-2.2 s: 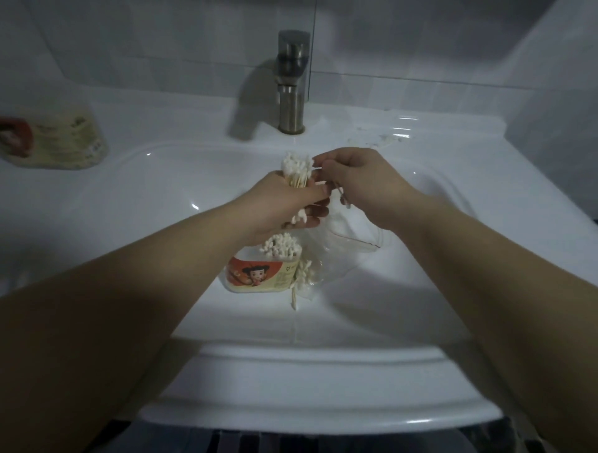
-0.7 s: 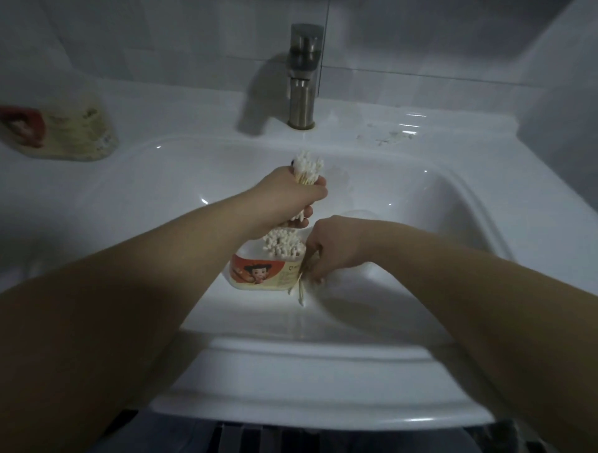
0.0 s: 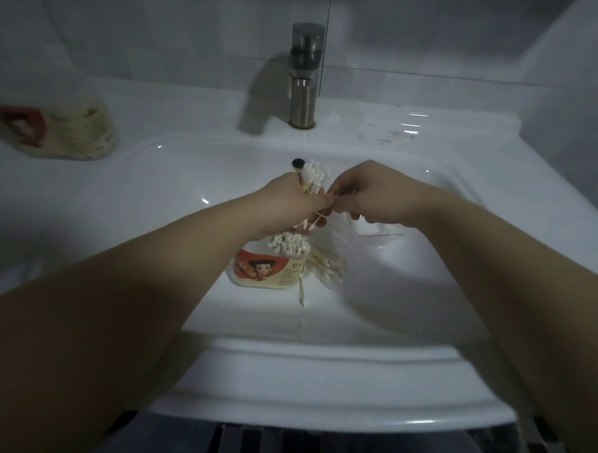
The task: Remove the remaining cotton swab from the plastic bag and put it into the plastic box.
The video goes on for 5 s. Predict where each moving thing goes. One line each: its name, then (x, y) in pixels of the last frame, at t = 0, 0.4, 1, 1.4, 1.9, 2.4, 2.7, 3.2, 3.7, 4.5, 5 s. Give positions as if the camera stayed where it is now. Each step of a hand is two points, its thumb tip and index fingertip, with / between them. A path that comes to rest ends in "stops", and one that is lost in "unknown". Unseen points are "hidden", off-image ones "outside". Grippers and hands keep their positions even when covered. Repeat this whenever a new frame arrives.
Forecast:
bundle of cotton swabs: (313, 180) (305, 170) (312, 178) (311, 179) (309, 174) (304, 169) (308, 171) (306, 168) (309, 172) (314, 180) (314, 182)
clear plastic bag: (349, 246) (344, 212) (344, 212) (344, 212) (343, 239) (343, 228) (341, 262) (334, 263) (329, 272) (343, 259) (344, 254)
left hand: (330, 195)/(326, 204) (318, 182)/(315, 175) (327, 192)/(325, 186) (325, 190)/(320, 192) (331, 184)/(316, 194) (323, 179)/(319, 184) (324, 181)/(321, 184) (327, 178)/(321, 185) (328, 184)/(322, 190) (327, 199)/(323, 208) (335, 196)/(324, 204)
right hand: (334, 201)/(330, 208) (336, 287)/(314, 285) (336, 293)/(341, 293) (348, 274)/(354, 276) (323, 202)/(323, 211) (359, 194)/(348, 195) (347, 241)/(342, 251) (333, 260)/(334, 262) (322, 274)/(321, 271) (326, 241)/(335, 248) (340, 233)/(347, 243)

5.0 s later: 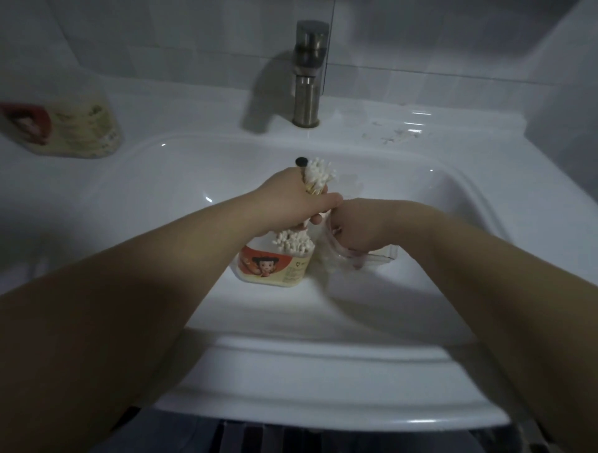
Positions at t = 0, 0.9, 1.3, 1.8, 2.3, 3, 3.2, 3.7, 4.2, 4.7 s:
bundle of cotton swabs: (318, 180) (317, 186) (315, 188) (309, 183) (304, 157) (315, 168) (315, 173) (301, 169) (305, 169) (309, 172)
clear plastic bag: (348, 252) (346, 242) (342, 227) (343, 230) (360, 242) stops
left hand: (339, 194)/(327, 202) (315, 212)/(316, 213) (310, 218)/(308, 216) (310, 205)/(308, 208) (331, 166)/(325, 173) (319, 191)/(324, 186) (325, 196)/(330, 193) (319, 174)/(312, 188) (315, 188)/(322, 180) (338, 186)/(335, 189)
right hand: (343, 232)/(350, 241) (329, 216)/(325, 221) (348, 191)/(338, 193) (356, 191)/(345, 194) (352, 165)/(344, 163) (345, 172)/(340, 162) (341, 179)/(335, 173) (356, 177)/(349, 172) (349, 177)/(347, 168) (339, 173)/(336, 164)

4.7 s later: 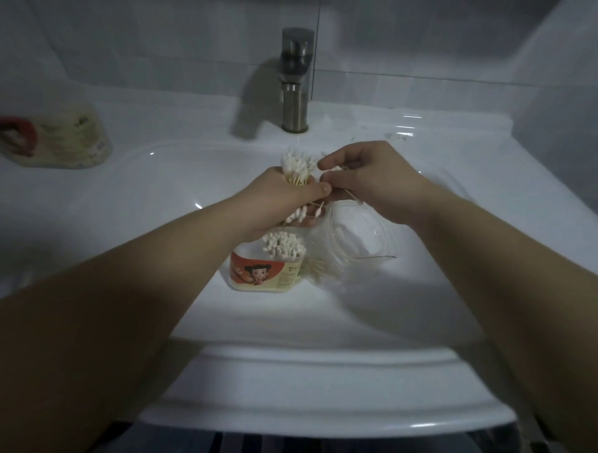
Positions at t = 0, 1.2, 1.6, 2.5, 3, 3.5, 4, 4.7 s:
bundle of cotton swabs: (298, 177) (284, 171) (294, 173) (295, 179) (301, 181) (298, 184) (299, 183) (293, 189)
left hand: (327, 191)/(324, 193) (307, 172)/(303, 183) (318, 180)/(313, 190) (319, 187)/(316, 191) (319, 195)/(320, 197) (326, 184)/(331, 192) (325, 185)/(324, 191) (315, 181)/(330, 183)
right hand: (328, 178)/(324, 169) (332, 168)/(325, 168) (328, 191)/(316, 185) (327, 178)/(321, 173) (327, 170)/(325, 172) (328, 161)/(328, 163) (327, 168)/(310, 150) (291, 224)/(300, 132)

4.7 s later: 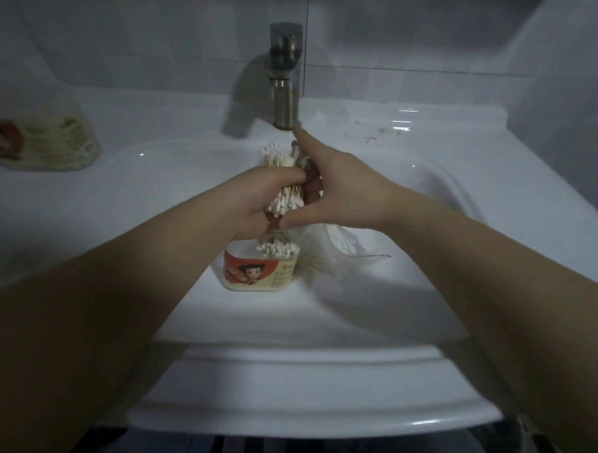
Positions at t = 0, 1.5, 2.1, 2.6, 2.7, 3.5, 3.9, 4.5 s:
clear plastic bag: (342, 250) (342, 250) (342, 250) (338, 254) (334, 259) (331, 263) (337, 245) (326, 238)
left hand: (307, 178)/(322, 180) (309, 193)/(321, 195) (309, 176)/(316, 179) (310, 178)/(308, 182) (311, 182)/(308, 186) (316, 191)/(313, 194) (316, 204)/(311, 203) (312, 200)/(307, 195)
right hand: (283, 223)/(290, 129) (282, 236)/(274, 154) (277, 206)/(287, 142) (345, 234)/(331, 245) (342, 244)/(327, 249) (320, 259)/(331, 265) (328, 224)/(338, 236) (314, 205)/(324, 220)

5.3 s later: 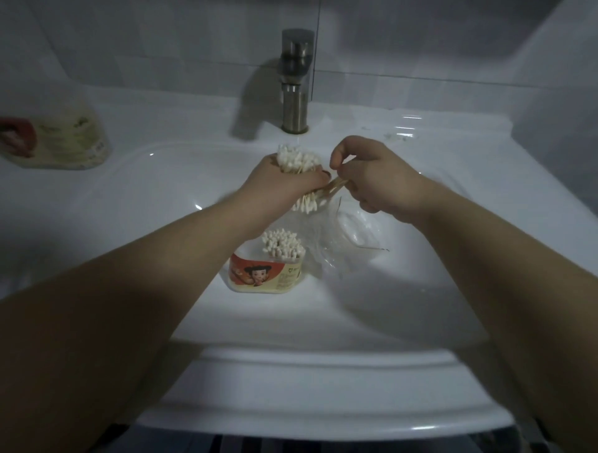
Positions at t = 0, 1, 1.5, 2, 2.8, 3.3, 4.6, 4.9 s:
bundle of cotton swabs: (301, 177) (291, 185) (290, 189) (295, 180) (300, 202) (286, 190) (252, 242) (254, 247)
left hand: (329, 180)/(321, 180) (319, 183)/(324, 178) (316, 179)/(321, 178) (326, 199)/(332, 186) (314, 188)/(308, 147) (255, 129)/(294, 139) (240, 208)/(241, 191) (238, 211)/(241, 198)
right hand: (349, 170)/(337, 169) (302, 175)/(303, 145) (290, 227)/(292, 150) (291, 163)/(298, 160) (308, 146)/(309, 177) (301, 147)/(285, 165) (245, 207)/(262, 218) (251, 211)/(267, 230)

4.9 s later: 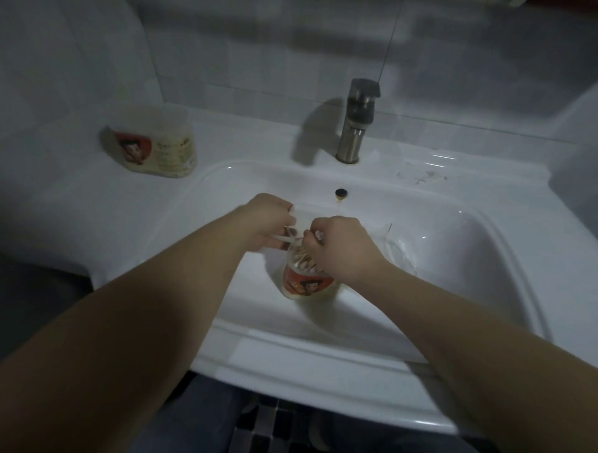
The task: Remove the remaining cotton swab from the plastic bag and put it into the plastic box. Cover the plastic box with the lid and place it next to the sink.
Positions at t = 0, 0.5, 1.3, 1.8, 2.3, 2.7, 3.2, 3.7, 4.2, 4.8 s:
plastic box with red and yellow label: (310, 278) (310, 281) (303, 275) (304, 268) (310, 268) (314, 274) (314, 276) (316, 276) (326, 241) (307, 163)
translucent box lid: hidden (316, 215) (317, 218) (311, 214) (320, 211) (322, 224) (318, 249) (320, 250) (332, 213) (313, 136)
left hand: (294, 226)/(300, 216) (297, 226)/(301, 210) (295, 223)/(298, 210) (287, 207)/(293, 196) (290, 204)/(301, 196) (306, 220)/(305, 223) (301, 247)/(290, 250) (296, 246)/(298, 250) (310, 227)/(316, 200) (277, 145)/(284, 126)
right hand: (307, 229)/(321, 247) (306, 238)/(324, 256) (284, 295)/(293, 226) (347, 218)/(350, 202) (352, 194)/(342, 216) (347, 232)/(342, 236) (349, 265)/(343, 257) (346, 284)/(328, 259) (340, 240)/(342, 210) (312, 162)/(321, 138)

